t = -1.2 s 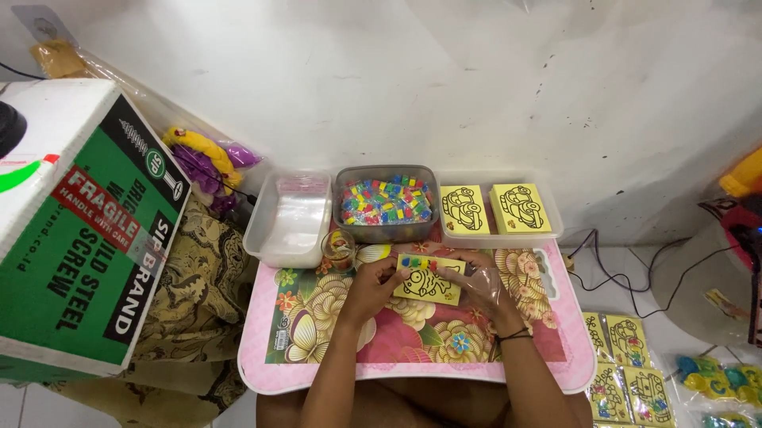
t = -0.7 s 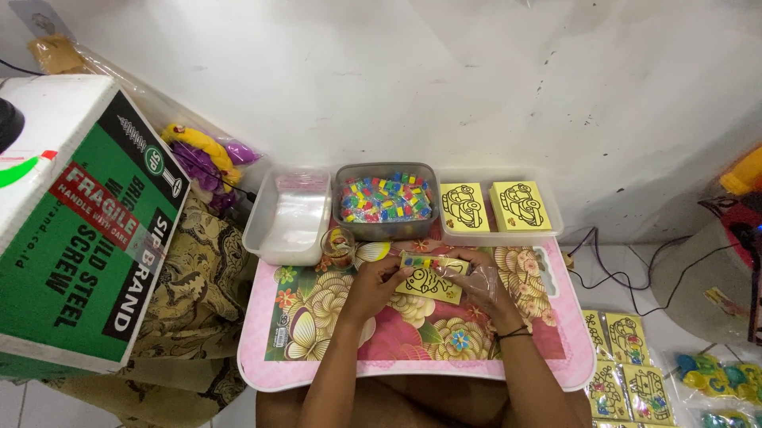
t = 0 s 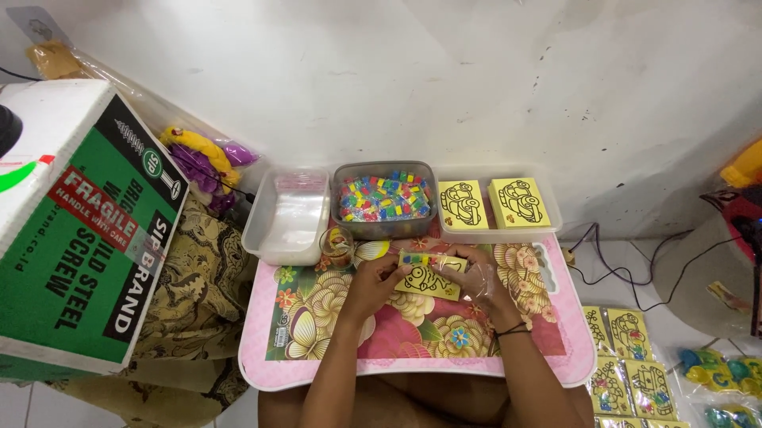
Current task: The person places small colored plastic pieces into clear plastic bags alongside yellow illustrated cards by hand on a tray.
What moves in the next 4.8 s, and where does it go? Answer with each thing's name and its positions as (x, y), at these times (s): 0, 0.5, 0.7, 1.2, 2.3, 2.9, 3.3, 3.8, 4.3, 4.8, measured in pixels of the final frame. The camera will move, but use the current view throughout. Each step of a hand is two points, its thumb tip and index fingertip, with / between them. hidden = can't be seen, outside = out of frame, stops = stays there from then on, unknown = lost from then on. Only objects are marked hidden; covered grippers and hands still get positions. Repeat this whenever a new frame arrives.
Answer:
clear plastic bag with yellow fish card and colored pieces: (430, 276) (430, 275) (430, 275) (429, 275) (430, 274) (428, 277) (417, 264) stops
left hand: (407, 267)/(410, 276) (407, 265)/(410, 275) (407, 266)/(409, 276) (408, 265)/(405, 279) (408, 266)/(408, 276) (408, 266)/(409, 273) (391, 256)/(396, 262) (391, 253)/(395, 260) (389, 255)/(397, 260) (391, 258)/(401, 257)

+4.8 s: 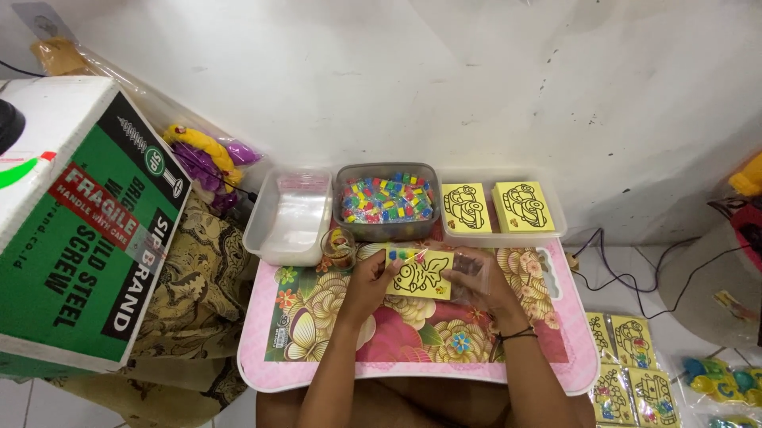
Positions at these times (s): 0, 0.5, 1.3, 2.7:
clear plastic bag with yellow fish card and colored pieces: (421, 272) (434, 282) (433, 279) (427, 274)
left hand: (395, 263)/(404, 262) (410, 272)/(415, 262) stops

